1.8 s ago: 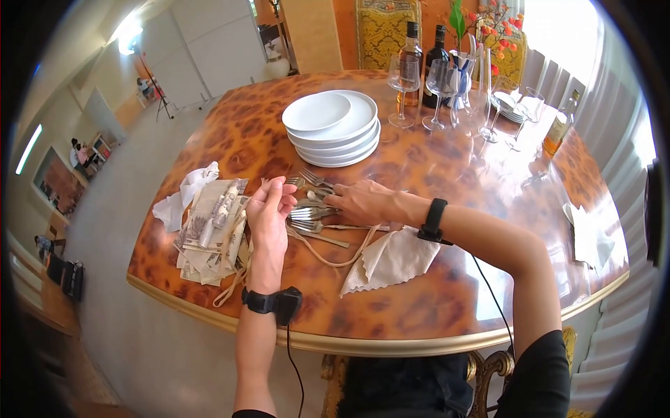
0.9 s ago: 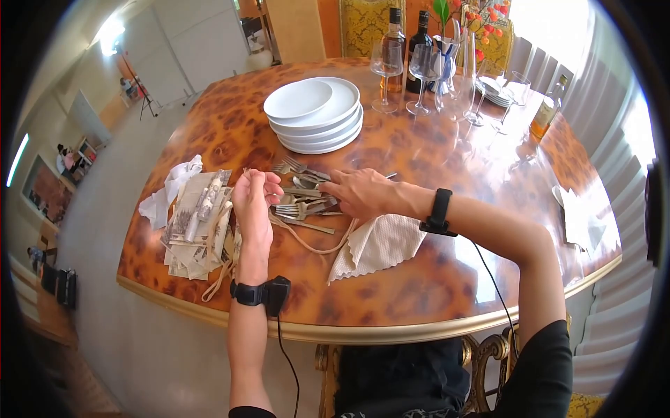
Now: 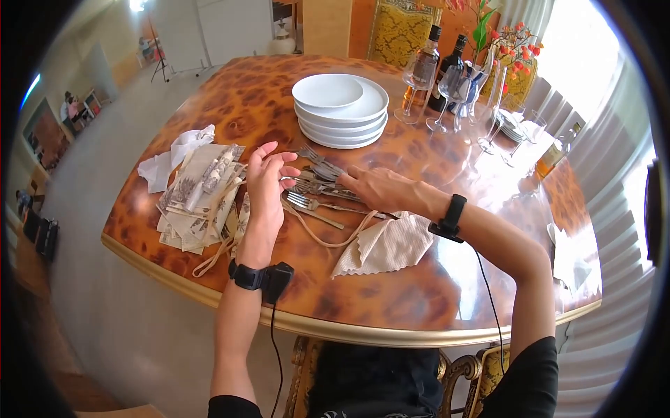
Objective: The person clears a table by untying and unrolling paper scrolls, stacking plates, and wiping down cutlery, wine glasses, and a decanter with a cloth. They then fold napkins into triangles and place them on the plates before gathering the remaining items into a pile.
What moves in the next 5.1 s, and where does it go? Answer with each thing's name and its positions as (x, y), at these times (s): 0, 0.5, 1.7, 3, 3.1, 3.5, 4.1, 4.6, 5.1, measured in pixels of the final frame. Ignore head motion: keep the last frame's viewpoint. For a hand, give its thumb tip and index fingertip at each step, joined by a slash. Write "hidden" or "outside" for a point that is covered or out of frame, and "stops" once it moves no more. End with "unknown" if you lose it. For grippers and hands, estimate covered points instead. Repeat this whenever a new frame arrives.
silver spoon: (333, 178) (353, 171) hidden (465, 209) stops
silver spoon with slim handle: hidden hidden hidden (375, 195) (375, 195) (378, 194) (394, 183) (405, 173) (519, 167)
silver spoon and fork: (309, 204) (309, 204) (309, 204) (300, 181) (302, 181) (318, 162) (318, 185) (350, 170) (383, 155)
left hand: (278, 155)/(276, 145) (278, 157)/(279, 148) (299, 163)/(307, 158) (290, 177)/(293, 169) (293, 179)/(293, 171) (298, 172)/(296, 165) (337, 217)/(344, 207) (340, 200)/(338, 196) (376, 153)/(377, 150)
right hand: (350, 194)/(349, 183) (381, 193)/(370, 178) (412, 203)/(404, 184) (407, 207)/(410, 201) (407, 208)/(410, 201) (409, 209)/(411, 199) (417, 197)/(420, 193) (429, 195)/(432, 190) (524, 200)/(517, 203)

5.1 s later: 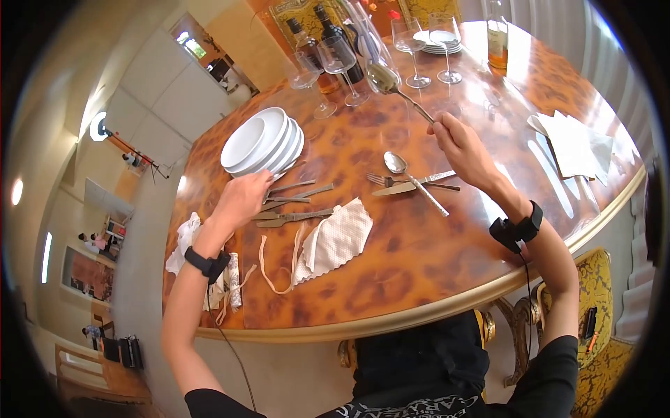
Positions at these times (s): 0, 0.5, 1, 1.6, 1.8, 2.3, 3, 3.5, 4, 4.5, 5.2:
beige cloth: (335, 238) (335, 238) (335, 238) (335, 238) (323, 229) (371, 199) (417, 170) (384, 185) (377, 160) (333, 148) (415, 171)
tan ribbon: (267, 272) (267, 272) (267, 272) (267, 272) (285, 280) (282, 288) (247, 248) stops
silver spoon with slim handle: (403, 96) (439, 137) (441, 164) (426, 155) stops
silver spoon and fork: (270, 183) (369, 146) (401, 152) (384, 155) stops
left hand: (266, 185)/(265, 182) (393, 160)/(396, 157) (408, 171)/(418, 159) (319, 252)/(312, 240) (287, 236)/(285, 233) (283, 248)/(281, 233) (241, 249)/(234, 227) (363, 151)/(371, 161) (318, 121)/(333, 123) (296, 114)/(319, 125) (366, 141)/(349, 110)
right hand: (437, 125)/(436, 132) (472, 145)/(475, 142) (466, 171)/(467, 164) (391, 217)/(386, 206) (349, 246)/(345, 230) (380, 193)/(357, 180) (428, 142)/(414, 136) (412, 168)/(403, 157) (433, 151)/(437, 145) (423, 169)/(416, 157) (435, 146)/(424, 148)

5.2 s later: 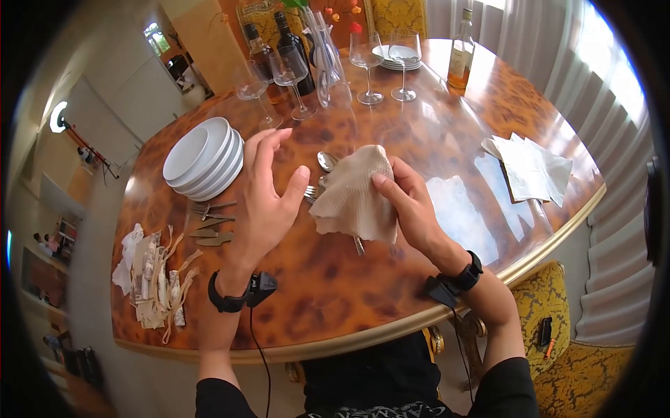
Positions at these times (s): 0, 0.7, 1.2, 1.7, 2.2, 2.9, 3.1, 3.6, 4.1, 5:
beige cloth: (356, 196) (394, 168) (411, 162) (402, 167) (394, 152) (344, 168) (342, 179) (292, 109) (297, 98) (264, 116)
silver spoon: (358, 243) (358, 243) (352, 213) (332, 206) (310, 195) (305, 188) (312, 181) (291, 117) (242, 82) (207, 112)
left hand: (301, 169)/(287, 135) (323, 183)/(332, 176) (362, 226)/(350, 245) (313, 222)/(315, 229) (292, 231)/(296, 237) (287, 228)/(297, 238) (295, 227)/(305, 236) (294, 174)/(312, 191) (243, 132)/(270, 154) (216, 122)/(227, 126)
right hand: (376, 176)/(365, 176) (411, 154)/(404, 141) (429, 141)/(425, 129) (422, 143)/(416, 134) (415, 150)/(407, 129) (353, 166)/(345, 132) (370, 149)/(342, 148) (313, 79)/(298, 71) (327, 17)/(303, 60) (251, 154)/(240, 152)

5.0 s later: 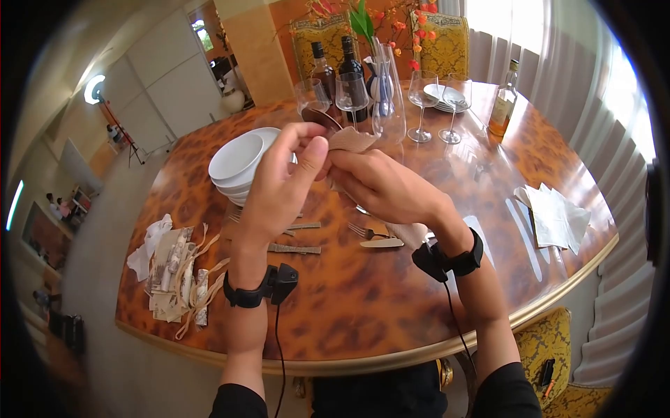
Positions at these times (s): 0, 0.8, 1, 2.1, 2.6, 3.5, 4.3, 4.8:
beige cloth: (353, 141) (332, 163) (329, 175) (376, 126) (439, 107) (308, 138) (310, 164) (268, 215)
silver spoon: (330, 127) (301, 131) (293, 125) (351, 191) (343, 156) (248, 117) (266, 123) (181, 128)
left hand: (321, 137)/(324, 143) (301, 128)/(294, 121) (312, 133)/(305, 127) (333, 142)/(374, 165) (340, 142)/(368, 139) (252, 124)/(282, 123) (260, 125)/(287, 144) (182, 130)/(210, 148)
right hand: (344, 175)/(331, 170) (337, 202)/(329, 199) (341, 202)/(341, 199) (360, 141)/(344, 95) (419, 102)/(426, 62) (304, 209)/(296, 187) (307, 205)/(317, 147) (319, 235)/(335, 226)

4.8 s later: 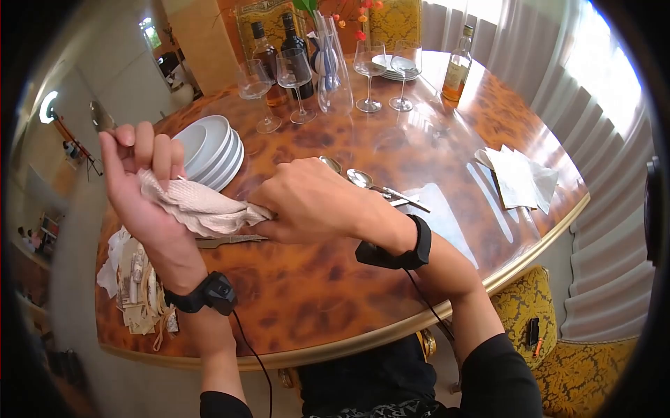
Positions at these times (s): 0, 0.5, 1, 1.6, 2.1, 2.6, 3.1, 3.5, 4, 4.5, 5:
beige cloth: (204, 207) (226, 143) (231, 241) (448, 135) (394, 180) (332, 167) (264, 116) (290, 112) (280, 136) (331, 90) (317, 134)
silver spoon: (110, 131) (116, 196) (129, 190) (416, 124) (433, 146) stops
large silver spoon: hidden hidden hidden (259, 241) (259, 241) (309, 222) (159, 198) (287, 187) (262, 122) (290, 116) (304, 140)
left hand: (106, 133)/(130, 146) (62, 166)/(84, 196) (83, 162)/(112, 207) (62, 173)/(79, 148) (138, 138)/(172, 145) (290, 141)/(301, 146) (278, 138)/(293, 124) (297, 143)/(312, 129) (261, 124)/(277, 115) (292, 130)/(313, 139) (304, 147)/(305, 158)
right hand: (259, 221)/(276, 208) (263, 160)/(242, 144) (216, 229)/(232, 266) (441, 130)/(445, 145) (395, 192)/(410, 192) (345, 179)/(355, 179) (286, 149)/(274, 148) (310, 138)/(307, 157) (308, 148)/(308, 141) (347, 105)/(334, 72) (318, 143)/(318, 120)

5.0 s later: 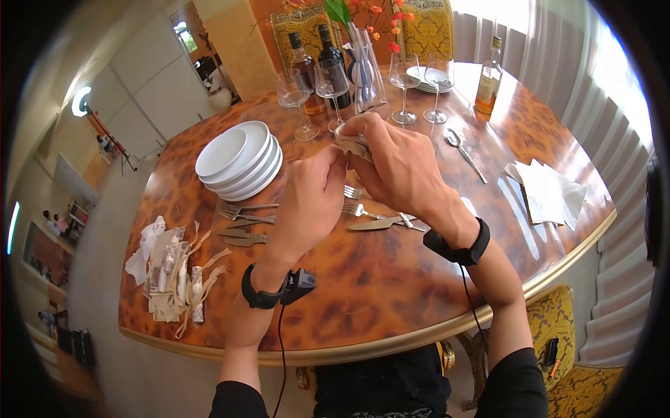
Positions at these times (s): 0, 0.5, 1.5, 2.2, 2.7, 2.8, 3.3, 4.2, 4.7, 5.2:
beige cloth: (354, 143) (407, 94) (347, 160) (353, 175) (350, 159) (346, 158) (359, 172) (336, 178) (364, 253) (347, 237)
large silver spoon: (343, 148) (362, 140) (329, 140) (316, 153) (311, 147) (316, 137) (330, 144) (310, 163) (314, 187) (249, 170)
left hand: (342, 155)/(342, 165) (359, 158)/(351, 168) (333, 158)/(315, 108) (327, 142)/(331, 124) (326, 148)/(301, 103) (318, 147)/(296, 99) (341, 155)/(342, 112) (291, 122)/(328, 134) (253, 159)/(337, 183) (182, 126)/(234, 115)
right hand: (355, 152)/(355, 131) (408, 91)/(402, 80) (342, 149)/(353, 160) (348, 142)/(338, 133) (362, 157)/(344, 152) (360, 161)/(347, 145) (347, 142)/(337, 142) (333, 177)/(346, 171) (338, 230)/(332, 245) (328, 222)/(345, 219)

